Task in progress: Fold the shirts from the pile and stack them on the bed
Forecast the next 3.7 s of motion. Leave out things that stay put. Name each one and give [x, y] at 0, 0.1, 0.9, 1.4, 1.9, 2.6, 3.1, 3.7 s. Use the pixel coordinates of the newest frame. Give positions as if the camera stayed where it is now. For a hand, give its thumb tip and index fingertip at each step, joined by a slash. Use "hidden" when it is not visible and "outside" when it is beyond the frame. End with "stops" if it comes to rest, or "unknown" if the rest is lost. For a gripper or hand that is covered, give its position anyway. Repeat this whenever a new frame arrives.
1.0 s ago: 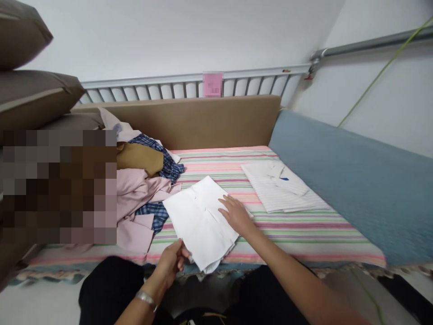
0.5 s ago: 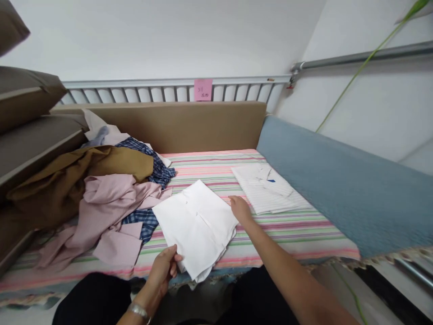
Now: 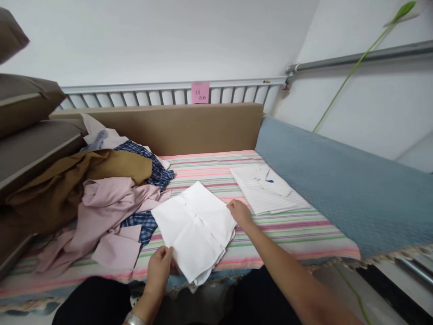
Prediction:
plain white shirt: [194, 230] [194, 232] [195, 232] [194, 223] [189, 175] [199, 227] [199, 229] [200, 224]
left hand: [174, 245]/[171, 260] [172, 249]/[170, 262] [179, 226]/[178, 216] [183, 198]/[182, 198] [196, 157]/[197, 154] [164, 231]/[160, 228] [172, 201]/[169, 203] [173, 199]/[172, 204]
right hand: [229, 206]/[229, 210] [229, 207]/[229, 211] [199, 232]/[197, 217] [216, 243]/[210, 239] [211, 176]/[203, 177] [226, 212]/[222, 214] [222, 201]/[225, 198] [222, 192]/[222, 200]

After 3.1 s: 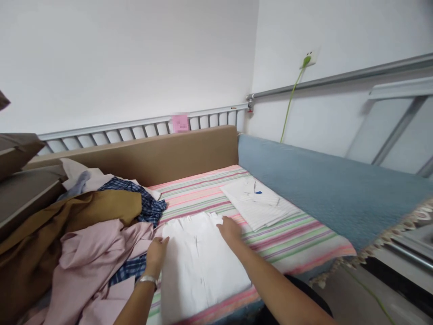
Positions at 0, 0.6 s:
right hand: [219, 225]/[222, 220] [217, 215]/[219, 223]

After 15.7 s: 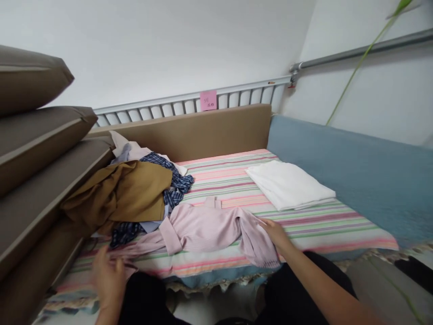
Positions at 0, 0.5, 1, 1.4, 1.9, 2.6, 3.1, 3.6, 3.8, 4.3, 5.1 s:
pink ribbed shirt: [203, 230] [207, 230] [214, 236] [221, 237] [216, 222] [213, 244] [203, 241] [207, 245] [206, 244] [204, 246] [212, 234]
left hand: [129, 250]/[125, 242] [197, 238]/[200, 243] [186, 234]/[191, 228] [187, 227]/[195, 220] [177, 211]/[175, 215] [196, 234]/[194, 235] [180, 227]/[180, 230] [198, 233]/[198, 224] [194, 226]/[194, 231] [172, 223]/[171, 224] [179, 218]/[185, 211]
right hand: [258, 222]/[256, 221] [223, 246]/[217, 230] [231, 242]/[223, 229] [240, 260]/[227, 246] [239, 186]/[234, 182] [208, 215]/[206, 219] [215, 219]/[209, 217] [211, 227]/[208, 219] [210, 223]/[206, 216] [245, 249]/[238, 229] [255, 215]/[249, 209]

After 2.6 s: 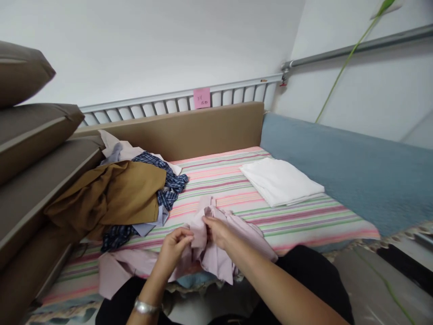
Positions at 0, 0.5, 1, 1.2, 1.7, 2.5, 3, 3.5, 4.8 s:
pink ribbed shirt: [208, 244] [199, 241] [202, 245] [201, 245] [200, 246] [206, 234] [205, 238] [206, 240] [201, 245]
left hand: [190, 234]/[189, 236] [175, 228]/[174, 231] [193, 234]/[193, 225] [189, 227]/[189, 232] [167, 224]/[166, 225] [173, 219]/[179, 212] [188, 227]/[195, 218] [184, 225]/[191, 219] [169, 239]/[164, 238]
right hand: [203, 215]/[201, 219] [209, 219]/[204, 217] [206, 228]/[203, 219] [204, 223]/[200, 216] [240, 248]/[233, 228] [250, 212]/[244, 207] [206, 236]/[201, 229] [218, 220]/[217, 221] [240, 231]/[238, 234]

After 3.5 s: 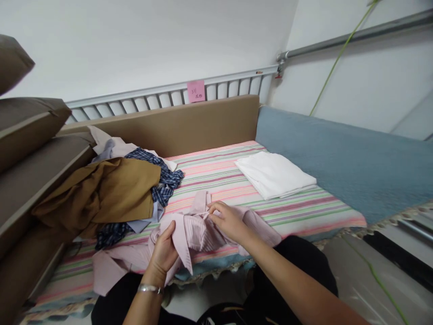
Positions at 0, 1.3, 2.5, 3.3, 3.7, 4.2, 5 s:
pink ribbed shirt: [200, 235] [196, 239] [162, 159] [204, 192] [195, 109] [199, 188] [210, 213]
left hand: [178, 221]/[185, 215] [164, 235]/[159, 234] unknown
right hand: [211, 214]/[210, 216] [234, 225]/[232, 228] outside [264, 80]/[261, 87] [263, 1]/[262, 9] [248, 189]/[242, 190] [257, 208]/[255, 212]

